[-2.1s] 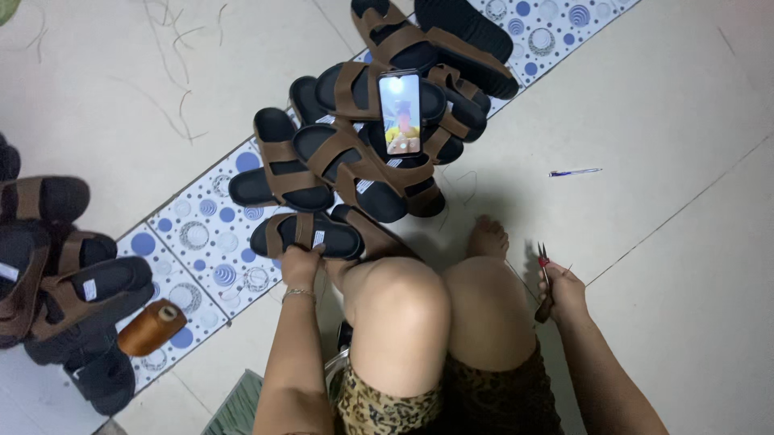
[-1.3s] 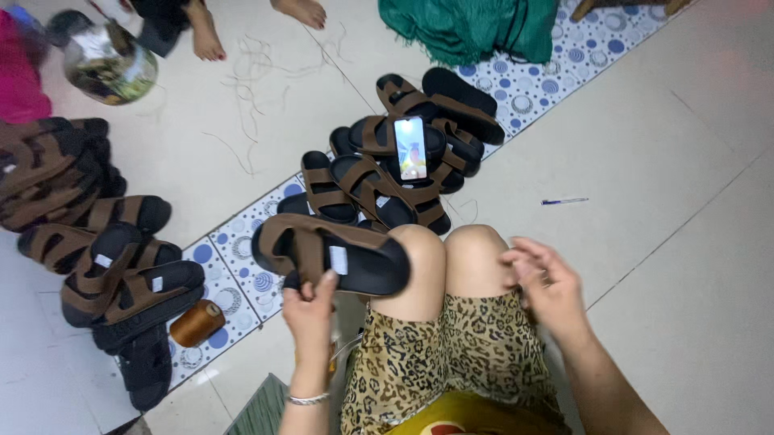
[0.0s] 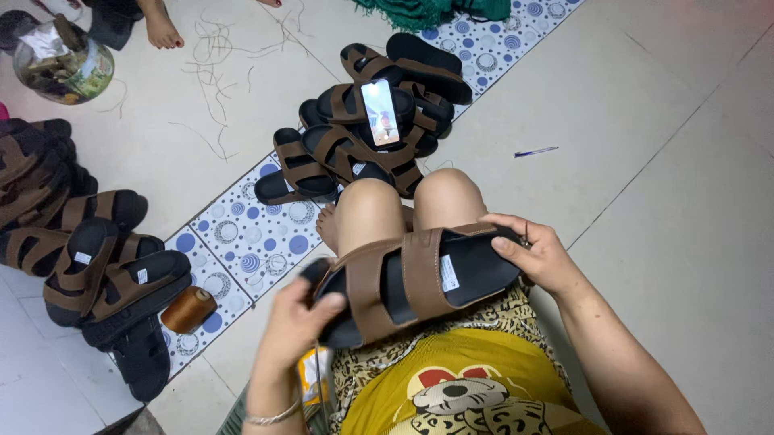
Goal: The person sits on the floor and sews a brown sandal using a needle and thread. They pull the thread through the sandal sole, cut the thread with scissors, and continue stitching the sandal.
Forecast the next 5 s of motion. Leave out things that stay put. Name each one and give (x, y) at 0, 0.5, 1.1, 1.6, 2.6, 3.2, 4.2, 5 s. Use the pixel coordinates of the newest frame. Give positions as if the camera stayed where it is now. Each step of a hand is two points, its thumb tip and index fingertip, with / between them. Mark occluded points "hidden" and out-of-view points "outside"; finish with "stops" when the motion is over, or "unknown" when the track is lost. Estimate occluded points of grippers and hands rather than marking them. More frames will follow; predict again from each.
brown sandal with black sole: (411, 280) (403, 239) (402, 239) (409, 218) (422, 227) (431, 231) (428, 223) (424, 218)
wooden-handled stitching awl: hidden hidden hidden hidden hidden hidden (479, 278) (460, 276)
left hand: (342, 295)/(346, 277) (356, 275)/(355, 265) (352, 280)/(334, 256) (393, 286)/(380, 268) (454, 291)/(425, 273) (419, 290)/(409, 270) (444, 301)/(419, 242) (444, 295)/(418, 238)
right hand: (494, 241)/(483, 220) (437, 285)/(422, 253) (434, 289)/(419, 280) (444, 262)/(447, 216) (440, 258)/(433, 235) (497, 230)/(495, 227) (493, 300)/(455, 283) (447, 277)/(442, 272)

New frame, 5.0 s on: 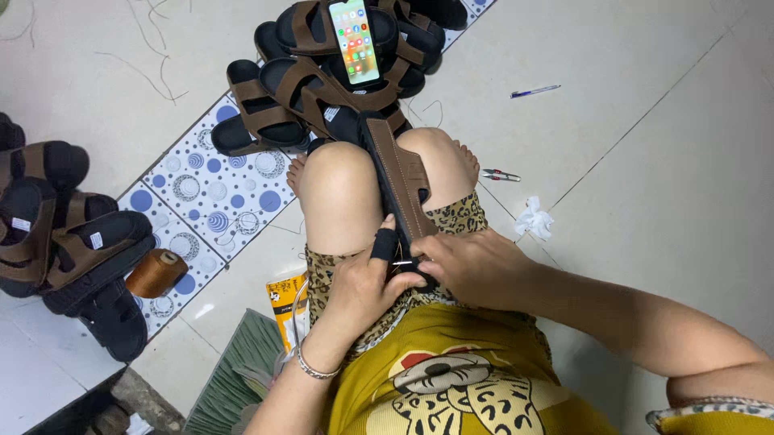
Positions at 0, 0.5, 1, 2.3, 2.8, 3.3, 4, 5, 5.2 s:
wooden-handled stitching awl: (438, 262) (461, 270) (461, 270) (432, 265) (449, 269) (505, 264) (537, 276) (465, 269) (457, 264)
brown sewing thread: hidden hidden (369, 284) (344, 245) (388, 265) (359, 267) (365, 272) (410, 269) (407, 269)
left hand: (420, 280)/(390, 217) (394, 387)/(400, 376) (333, 306)/(341, 313) (303, 283)/(311, 270) (398, 292)/(396, 271) (315, 271)/(298, 253) (297, 272)/(288, 257) (414, 294)/(386, 225) (422, 291)/(386, 215)
right hand: (423, 262)/(418, 253) (396, 335)/(404, 349) (513, 192)/(483, 194) (426, 271)/(419, 250) (466, 269)/(434, 255) (481, 260)/(474, 278) (526, 254)/(527, 273) (470, 275)/(443, 261) (462, 267)/(433, 254)

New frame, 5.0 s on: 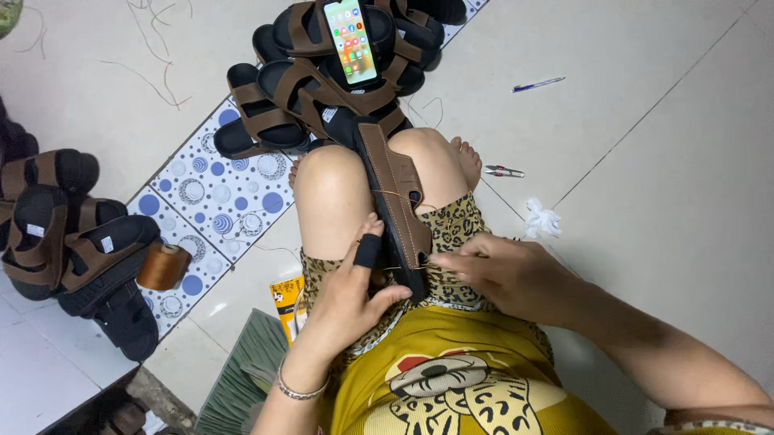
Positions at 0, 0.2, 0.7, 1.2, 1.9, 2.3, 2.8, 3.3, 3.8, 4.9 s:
wooden-handled stitching awl: (460, 268) (452, 263) (452, 257) (427, 256) (510, 238) (476, 249) (477, 256) (478, 264) (479, 273) (447, 257)
brown sewing thread: (405, 268) (402, 268) (402, 268) (395, 263) (399, 262) (423, 253) (394, 264) (418, 267) (347, 238) (389, 265)
left hand: (409, 293)/(379, 224) (416, 291)/(380, 214) (423, 280)/(389, 216) (399, 275)/(383, 253) (385, 274)/(383, 263) (430, 297)/(424, 306) (353, 286)/(373, 283) (381, 299)/(406, 302) (249, 219)/(259, 199) (401, 286)/(372, 220)
right hand: (465, 274)/(437, 260) (457, 265)/(427, 253) (461, 269)/(428, 258) (423, 262)/(415, 238) (522, 247)/(487, 226) (449, 255)/(450, 267) (425, 245)/(418, 249) (527, 203)/(528, 203) (441, 271)/(436, 284) (458, 268)/(420, 249)

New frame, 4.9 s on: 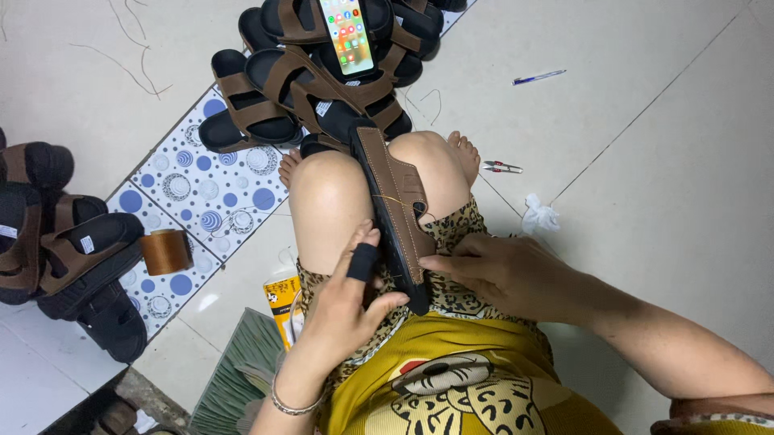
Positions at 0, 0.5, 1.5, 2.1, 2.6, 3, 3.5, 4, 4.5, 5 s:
wooden-handled stitching awl: (453, 269) (458, 263) (430, 266) (487, 255) (490, 248) hidden hidden hidden (529, 186) (446, 264)
brown sewing thread: (393, 278) (369, 270) (327, 256) (365, 266) (428, 261) (391, 267) (411, 272) (336, 233) (339, 265) (390, 272)
left hand: (405, 300)/(375, 231) (417, 293)/(385, 235) (384, 277)/(384, 258) (314, 266)/(304, 242) (451, 284)/(433, 306) (360, 277)/(357, 242) (344, 270)/(370, 255) (205, 212)/(221, 195) (235, 239)/(223, 229) (412, 297)/(383, 226)
right hand: (463, 279)/(425, 260) (480, 279)/(430, 261) (431, 277)/(424, 255) (459, 269)/(448, 271) (460, 251)/(441, 261) (445, 222)/(446, 244) (462, 257)/(448, 241) (425, 259)/(426, 277) (510, 182)/(504, 151) (456, 271)/(421, 254)

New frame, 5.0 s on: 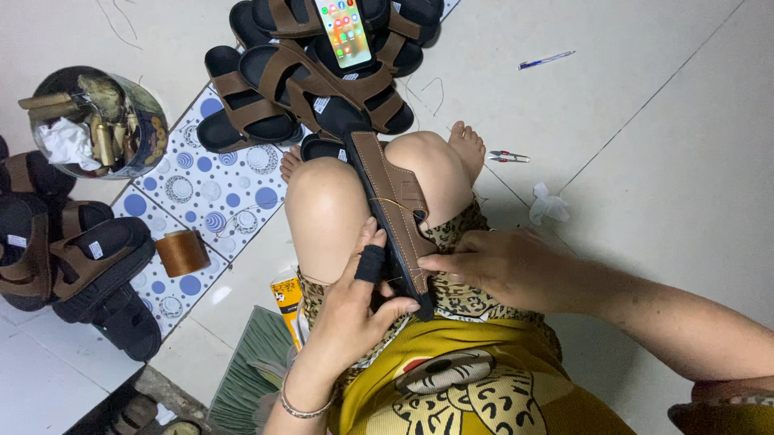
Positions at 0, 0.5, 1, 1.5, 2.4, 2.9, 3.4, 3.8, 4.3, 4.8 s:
brown sandal with black sole: (391, 217) (391, 212) (394, 215) (394, 226) (393, 214) (393, 234) stops
wooden-handled stitching awl: (450, 268) (457, 260) (426, 262) (428, 268) (462, 257) hidden hidden hidden hidden (456, 271)
brown sewing thread: (393, 279) (394, 276) (396, 272) (397, 269) (432, 263) (423, 272) (388, 273) (335, 270) (342, 275) (393, 289)
left hand: (416, 305)/(384, 232) (428, 296)/(386, 233) (420, 300)/(376, 236) (397, 294)/(393, 274) (434, 292)/(398, 296) (425, 310)/(376, 263) (336, 252)/(366, 255) (218, 226)/(241, 219) (238, 243)/(200, 235) (413, 309)/(380, 239)
right hand: (460, 275)/(424, 260) (477, 277)/(428, 258) (421, 272)/(412, 250) (427, 280)/(414, 257) (470, 268)/(470, 269) (500, 183)/(492, 188) (459, 287)/(441, 240) (448, 287)/(422, 312) (485, 234)/(478, 189) (462, 281)/(425, 265)

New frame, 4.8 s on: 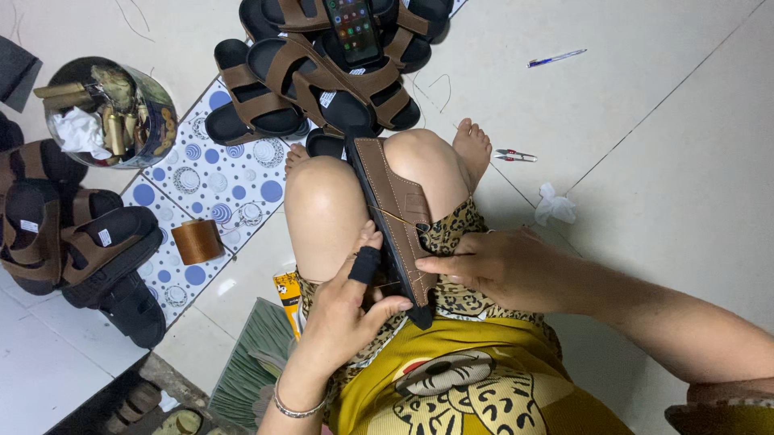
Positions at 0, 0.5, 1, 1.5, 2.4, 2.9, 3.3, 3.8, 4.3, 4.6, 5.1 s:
wooden-handled stitching awl: (453, 268) (455, 263) (421, 264) (444, 266) (419, 268) (566, 218) (452, 266) (443, 269) (416, 273) (419, 277) (481, 261)
brown sewing thread: (389, 284) hidden hidden hidden (395, 284) (381, 286) (388, 281) (398, 285) (392, 280) (405, 288) (377, 286)
short scrap of brown thread: (397, 217) (397, 217) (397, 217) (394, 216) (673, 35) stops
left hand: (409, 305)/(378, 233) (421, 296)/(385, 238) (417, 291)/(384, 233) (418, 295)/(386, 235) (388, 290)/(381, 265) (356, 285)/(342, 260) (392, 299)/(378, 267) (407, 303)/(391, 269) (400, 298)/(367, 264) (409, 311)/(388, 264) (352, 294)/(343, 274)
right hand: (459, 278)/(423, 261) (490, 276)/(428, 263) (430, 274)/(405, 263) (400, 229)/(404, 217) (430, 281)/(422, 252) (582, 224)/(552, 196) (460, 273)/(425, 257) (472, 270)/(424, 266) (413, 283)/(418, 269) (434, 283)/(417, 272) (459, 274)/(454, 281)

